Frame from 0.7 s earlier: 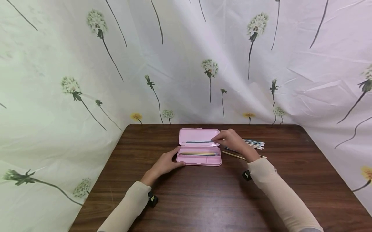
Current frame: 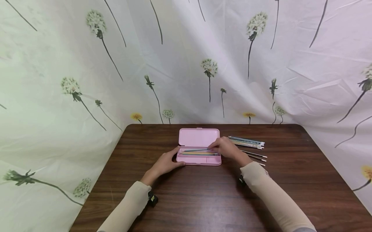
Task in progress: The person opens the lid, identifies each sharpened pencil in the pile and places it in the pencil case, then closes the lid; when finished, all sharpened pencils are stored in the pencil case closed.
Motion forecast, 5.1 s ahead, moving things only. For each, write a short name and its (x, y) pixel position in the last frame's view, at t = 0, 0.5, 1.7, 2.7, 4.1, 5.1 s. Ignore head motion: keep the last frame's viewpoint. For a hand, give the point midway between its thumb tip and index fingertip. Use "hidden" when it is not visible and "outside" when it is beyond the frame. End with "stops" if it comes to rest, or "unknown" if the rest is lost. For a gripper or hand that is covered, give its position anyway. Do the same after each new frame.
right hand: (202, 149) (202, 151) (215, 140) (242, 135) (245, 146) (244, 144)

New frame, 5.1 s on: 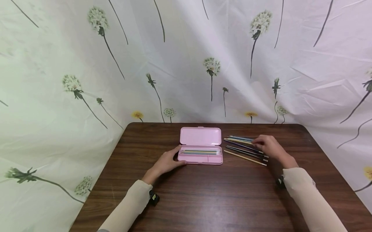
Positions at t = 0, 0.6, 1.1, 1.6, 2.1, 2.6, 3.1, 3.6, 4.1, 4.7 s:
yellow pencil: (243, 141) (229, 136) (214, 135) (203, 140) (200, 147) (200, 149) stops
right hand: (246, 144) (232, 137) (218, 135) (206, 139) (202, 146) (201, 149) (201, 149) (208, 140) (228, 131) (245, 131)

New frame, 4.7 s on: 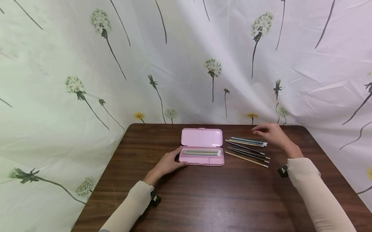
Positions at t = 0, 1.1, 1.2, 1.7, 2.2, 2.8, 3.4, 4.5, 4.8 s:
light blue pencil: (249, 140) (249, 140) (249, 140) (249, 140) (249, 140) (244, 139) (233, 136) (211, 137) (206, 141)
right hand: (246, 132) (250, 143) (250, 143) (249, 145) (249, 145) (247, 140) (236, 137) (216, 138) (211, 141)

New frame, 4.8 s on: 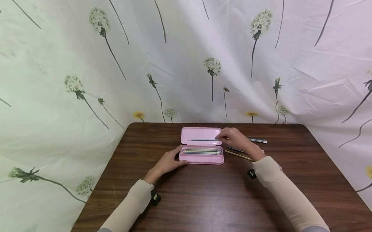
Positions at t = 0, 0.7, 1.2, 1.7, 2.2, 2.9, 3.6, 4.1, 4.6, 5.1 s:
light blue pencil: (205, 140) (201, 146) stops
right hand: (210, 140) (202, 146) (201, 147) (202, 147) (204, 147) (224, 130) (244, 129) (248, 136) (248, 140) (248, 140)

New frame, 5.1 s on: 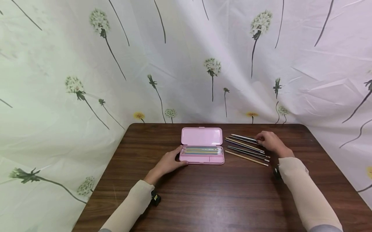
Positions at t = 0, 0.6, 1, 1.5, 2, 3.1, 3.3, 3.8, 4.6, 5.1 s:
pale green pencil: (248, 139) (245, 134) (236, 130) (222, 129) (210, 133) (201, 148) stops
right hand: (249, 140) (247, 136) (238, 131) (226, 131) (215, 134) (204, 147) (204, 148) (202, 151) (206, 131) (201, 127)

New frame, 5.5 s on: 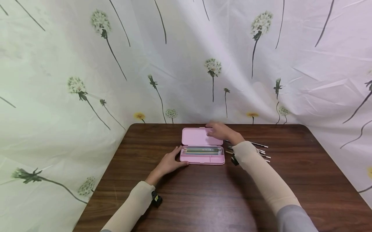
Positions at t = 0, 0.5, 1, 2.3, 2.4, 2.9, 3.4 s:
pink pencil case: (202, 146) (202, 146) (203, 151) (202, 154) stops
right hand: (199, 130) (197, 129) (192, 138) (190, 161) stops

